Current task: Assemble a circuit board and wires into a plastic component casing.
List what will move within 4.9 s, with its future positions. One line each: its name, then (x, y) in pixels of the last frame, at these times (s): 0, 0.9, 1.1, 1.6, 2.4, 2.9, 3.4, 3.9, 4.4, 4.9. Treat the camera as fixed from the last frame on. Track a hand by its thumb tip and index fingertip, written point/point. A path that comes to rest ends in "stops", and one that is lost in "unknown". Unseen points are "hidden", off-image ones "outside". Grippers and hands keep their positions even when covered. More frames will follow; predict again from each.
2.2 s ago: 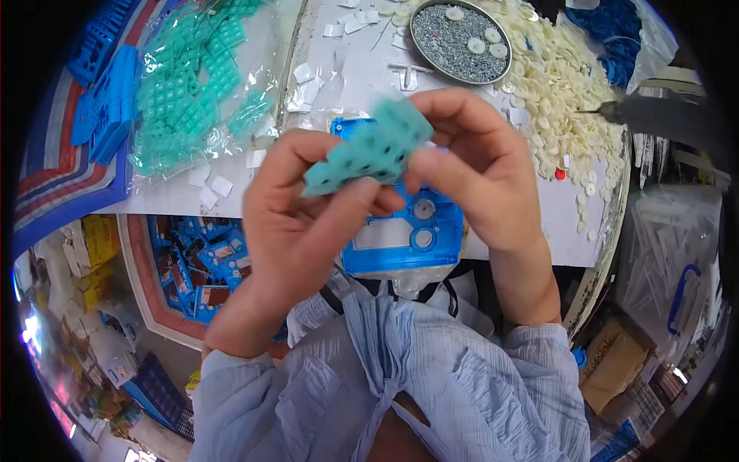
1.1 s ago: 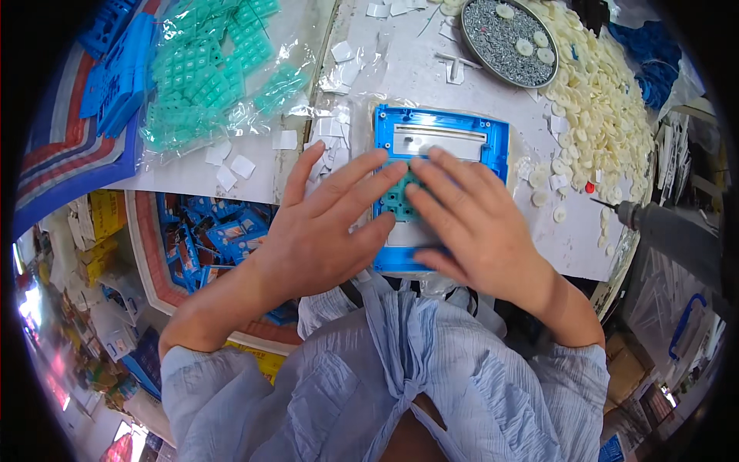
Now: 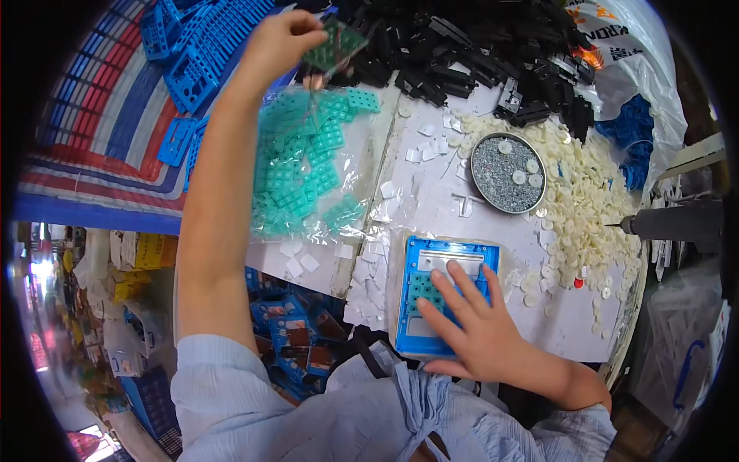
brown circuit board with wires: (335, 46) (427, 285) (415, 278) (398, 232) (355, 232) (360, 239) (375, 249) (351, 233) (402, 311) (454, 334)
left hand: (323, 38)/(319, 35) (379, 271)/(368, 221) (393, 280)/(394, 268) (354, 290)/(403, 234) (347, 253)/(372, 225) (349, 255)/(376, 238) (356, 283)/(400, 260) (345, 269)/(361, 228) (395, 339)/(410, 302) (426, 376)/(442, 350)
right hand: (430, 367)/(428, 297) (444, 275)/(448, 252) (443, 266)/(457, 254) (452, 245)/(466, 242) (460, 278)/(463, 266) (469, 289)/(483, 286) (444, 261)/(454, 278) (406, 333)/(405, 303) (549, 387)/(562, 336) (455, 342)/(453, 310)

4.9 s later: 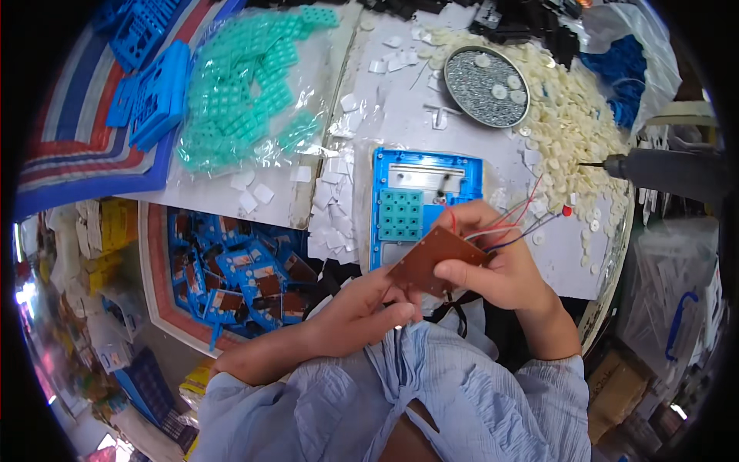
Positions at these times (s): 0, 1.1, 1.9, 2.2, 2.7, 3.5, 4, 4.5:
brown circuit board with wires: (436, 262) (408, 218) (405, 214) (404, 214) (403, 215) (395, 217) (408, 211) (408, 211)
gray electric screwdriver: (672, 172) (672, 172) (672, 172) (672, 172) (672, 172) (672, 172) (672, 172) (604, 264)
left hand: (409, 314)/(423, 283) (359, 303)/(371, 262) (379, 290)/(390, 245) (368, 284)/(388, 243) (354, 272)/(385, 237) (484, 105)/(476, 100) (489, 85)/(480, 82) (436, 259)/(440, 247)
right hand: (440, 270)/(434, 232) (411, 220)/(407, 176) (408, 292)/(410, 223) (410, 293)/(409, 223) (415, 307)/(408, 245) (404, 304)/(403, 250) unknown

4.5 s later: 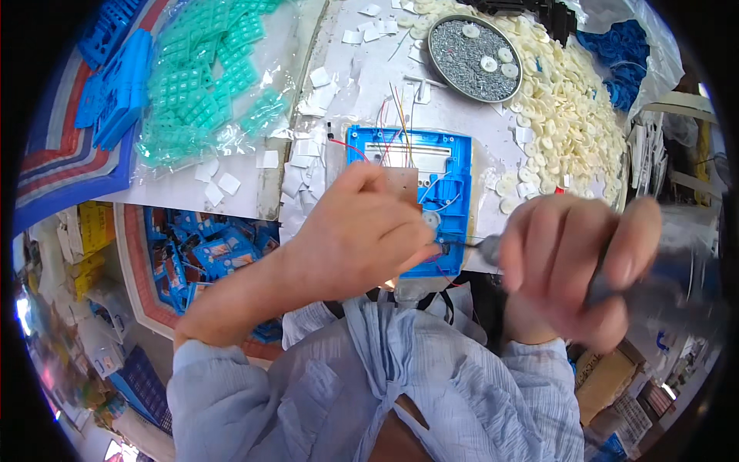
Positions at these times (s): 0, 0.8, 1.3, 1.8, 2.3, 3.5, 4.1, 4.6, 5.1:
brown circuit board with wires: (395, 188) (395, 188) (387, 199) (387, 197) hidden (387, 203) (375, 201) (372, 210) (384, 200)
gray electric screwdriver: (624, 283) (561, 301) (522, 302) (559, 318) (621, 296) (575, 238) (548, 241) (500, 200) (627, 132)
left hand: (421, 249)/(425, 236) (371, 232)/(365, 227) (365, 242)/(357, 240) (380, 246)/(384, 238) (436, 217)/(442, 201) (379, 190)/(378, 184) (375, 220)/(359, 200) (366, 255)/(364, 231) (363, 272)/(365, 251)
right hand: (599, 340)/(619, 255) (465, 345)/(496, 277) (383, 300)/(407, 270) (452, 367)/(483, 308) (562, 339)/(587, 273) (454, 247)/(484, 184) (425, 269)/(437, 176) (322, 207)/(354, 179) (652, 138)/(625, 52)

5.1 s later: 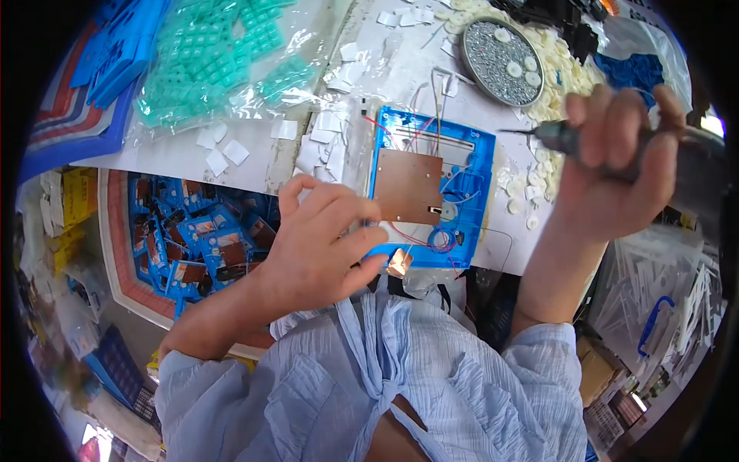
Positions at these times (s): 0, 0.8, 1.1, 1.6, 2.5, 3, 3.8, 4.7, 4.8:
gray electric screwdriver: (647, 156) (659, 213) (661, 230) stops
left hand: (370, 260)/(379, 238) (373, 271)/(393, 264) (387, 266)/(383, 247) (390, 269)/(383, 253) (387, 271)/(385, 263) (379, 261)/(381, 254) (371, 262)/(380, 249) (391, 270)/(396, 265) (391, 268)/(395, 263)
right hand: (670, 166)/(661, 94) (415, 263)/(401, 241) (412, 248)/(413, 240) (407, 253)/(409, 245) (405, 264)/(411, 255) (407, 255)/(411, 248) (411, 253)/(416, 246) (414, 272)/(420, 259) (413, 272)/(420, 260)

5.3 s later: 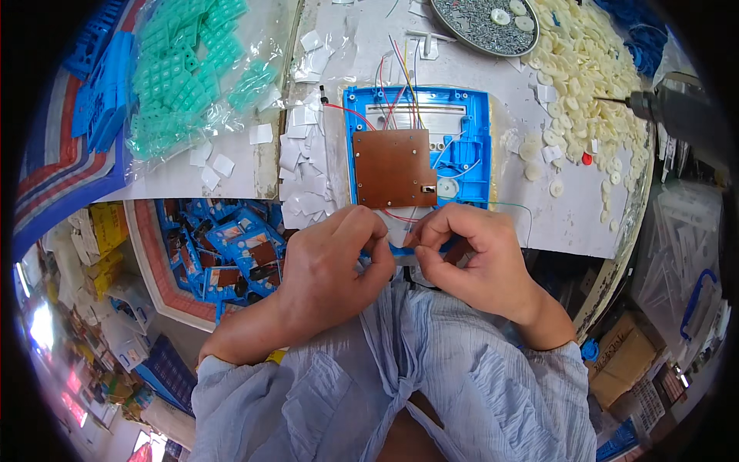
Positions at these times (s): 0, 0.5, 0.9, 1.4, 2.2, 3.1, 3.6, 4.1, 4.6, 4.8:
small white backing paper: hidden hidden hidden hidden hidden hidden hidden (382, 218) (266, 214) hidden
left hand: (377, 246)/(378, 233) (401, 262)/(394, 243) (391, 260)/(385, 256) (380, 247)/(384, 242) (363, 258)/(381, 244) (365, 253)/(387, 233) (365, 247)/(383, 235) (368, 235)/(369, 223) (254, 221)/(247, 224) (270, 225)/(268, 224)
right hand: (420, 254)/(427, 245) (423, 256)/(430, 246) (431, 259)/(438, 248) (417, 263)/(416, 232) (413, 235)/(420, 227) (418, 260)/(412, 244) (416, 267)/(410, 247) (412, 273)/(406, 254) (421, 292)/(397, 262) (424, 274)/(408, 252)

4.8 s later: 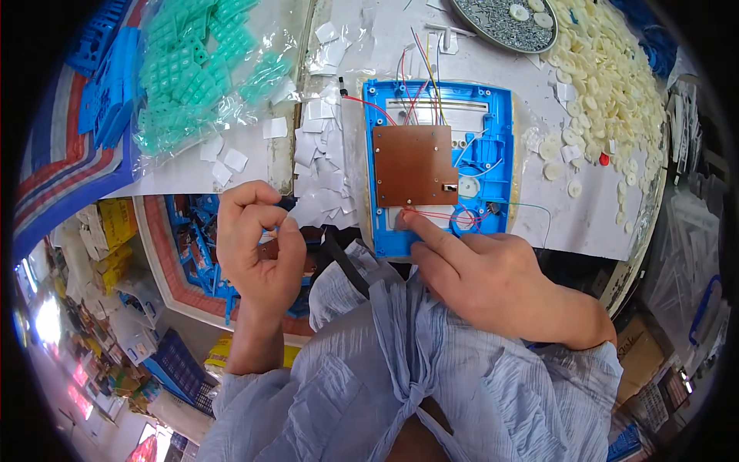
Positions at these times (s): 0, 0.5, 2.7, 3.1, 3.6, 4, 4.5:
left hand: (285, 221)/(283, 220) (286, 223)/(287, 223) (453, 251)/(462, 240) (459, 251)/(469, 241) (453, 266)/(470, 239) (443, 262)/(459, 242) (439, 260)/(458, 245)
right hand: (442, 274)/(427, 251) (454, 274)/(426, 249) (526, 217)/(520, 196) (501, 248)/(507, 228) (504, 266)/(502, 245) (500, 265)/(499, 248) (494, 258)/(491, 245)

